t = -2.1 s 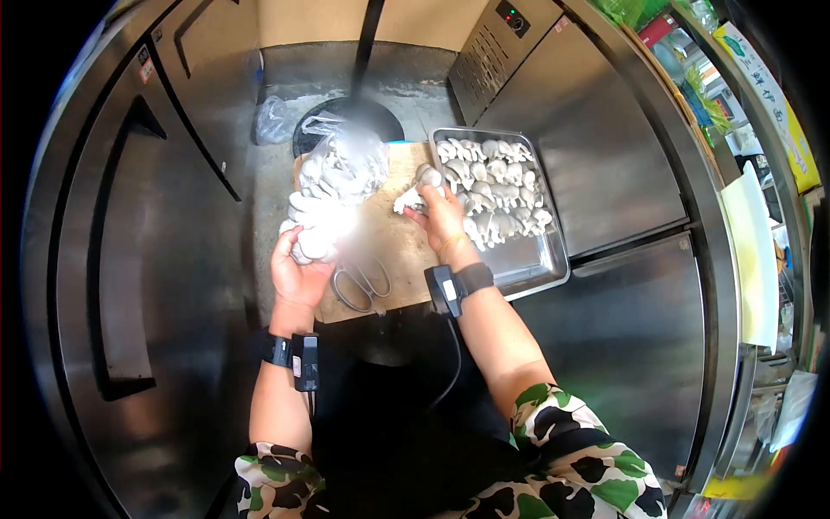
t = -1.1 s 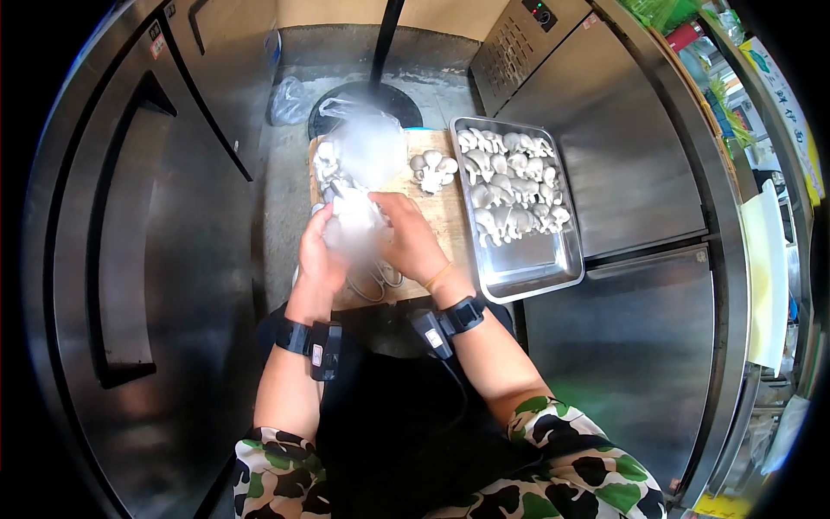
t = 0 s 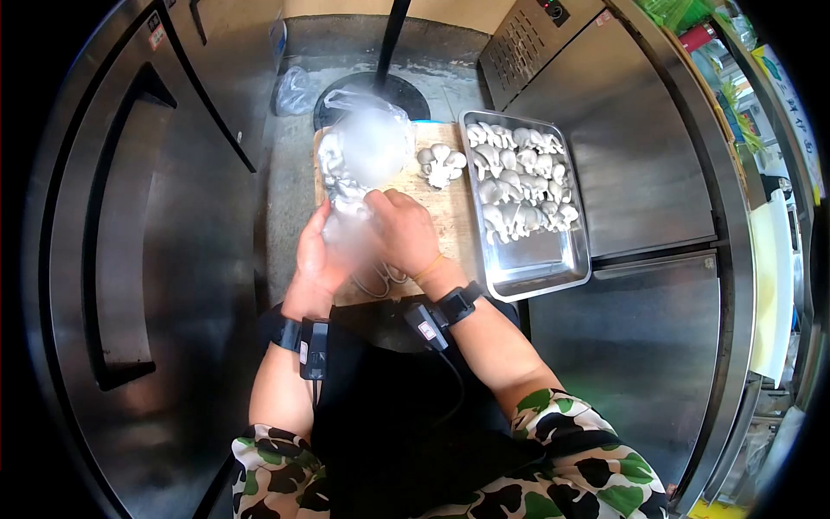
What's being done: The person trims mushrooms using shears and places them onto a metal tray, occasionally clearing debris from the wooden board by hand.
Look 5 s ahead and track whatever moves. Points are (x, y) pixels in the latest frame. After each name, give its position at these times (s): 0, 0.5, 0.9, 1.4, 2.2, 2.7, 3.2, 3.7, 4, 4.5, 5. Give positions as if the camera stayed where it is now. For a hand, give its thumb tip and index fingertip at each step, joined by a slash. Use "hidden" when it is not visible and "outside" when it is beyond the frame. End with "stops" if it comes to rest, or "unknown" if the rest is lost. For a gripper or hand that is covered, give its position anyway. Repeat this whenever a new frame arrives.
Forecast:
large oyster mushroom cluster: (348, 218) (338, 211) (339, 211) (348, 204) (373, 200) (342, 198) (344, 208) (372, 201) (398, 185) (372, 196) (329, 193)
medium grey oyster mushroom cluster: hidden hidden hidden (403, 180) (419, 174) (409, 175) (409, 188) stops
left hand: (327, 202)/(354, 194) (324, 209)/(343, 197) (335, 211)/(345, 198) (348, 210)/(357, 193) (376, 214)/(364, 173) (332, 202)/(339, 178) (332, 214)/(344, 184) (332, 212)/(362, 189) (351, 201)/(349, 175) (350, 208)/(363, 196) (316, 201)/(328, 188)
right hand: (367, 225)/(373, 207) (362, 222)/(363, 207) (369, 216)/(373, 201) (381, 199)/(391, 180) (403, 185)/(405, 169) (416, 187)/(414, 185) (415, 214)/(420, 195) (397, 213)/(396, 197) (428, 193)/(416, 199) (415, 188)/(400, 205) (369, 259)/(373, 244)

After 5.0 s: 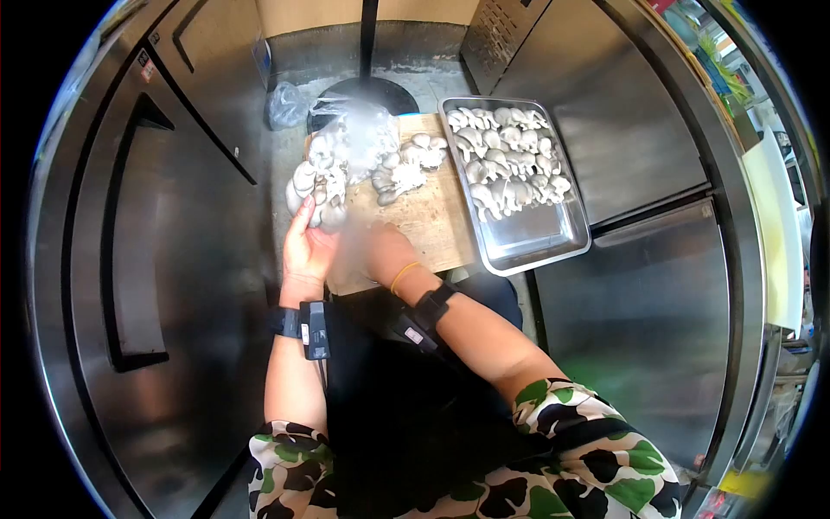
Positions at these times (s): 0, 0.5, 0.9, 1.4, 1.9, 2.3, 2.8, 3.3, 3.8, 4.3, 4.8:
metal kitchen shears: (385, 253) (398, 259) (395, 285) (401, 273) (398, 274) (397, 276) (400, 287) (393, 284) (415, 231) (406, 234) (405, 243)
large oyster mushroom cluster: (318, 189) (309, 219) (347, 210) (361, 200) (363, 204) (367, 219) (367, 227) (355, 223) (341, 230) (298, 211) (332, 173)
left hand: (306, 197)/(316, 185) (289, 224)/(306, 209) (328, 221)/(345, 213) (346, 221)/(360, 211) (352, 219)/(363, 213) (357, 219)/(368, 217) (356, 215)/(360, 218) (347, 218)/(350, 218) (342, 226)/(343, 220) (280, 204)/(294, 196) (331, 174)/(336, 162)
right hand: (366, 251)/(368, 236) (392, 279)/(392, 262) (374, 292)/(394, 277) (386, 283)/(402, 283) (383, 283)/(398, 281) (389, 282)/(395, 276) (392, 283)/(397, 287) (384, 283)/(396, 283) (437, 238)/(431, 227) (425, 231)/(424, 223) (350, 193)/(350, 169)

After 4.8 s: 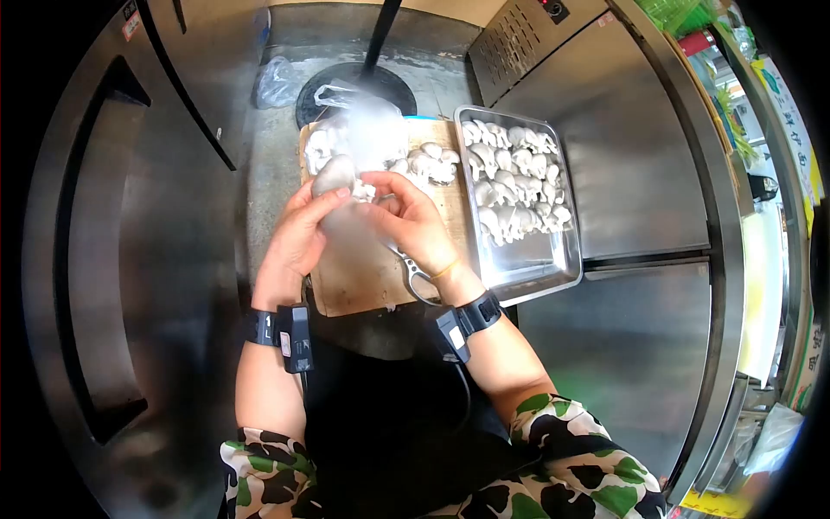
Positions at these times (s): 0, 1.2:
large oyster mushroom cluster: (342, 186) (269, 176)
left hand: (343, 188)/(347, 171) (257, 164)/(257, 158)
right hand: (363, 215)/(363, 184) (378, 221)/(378, 219)

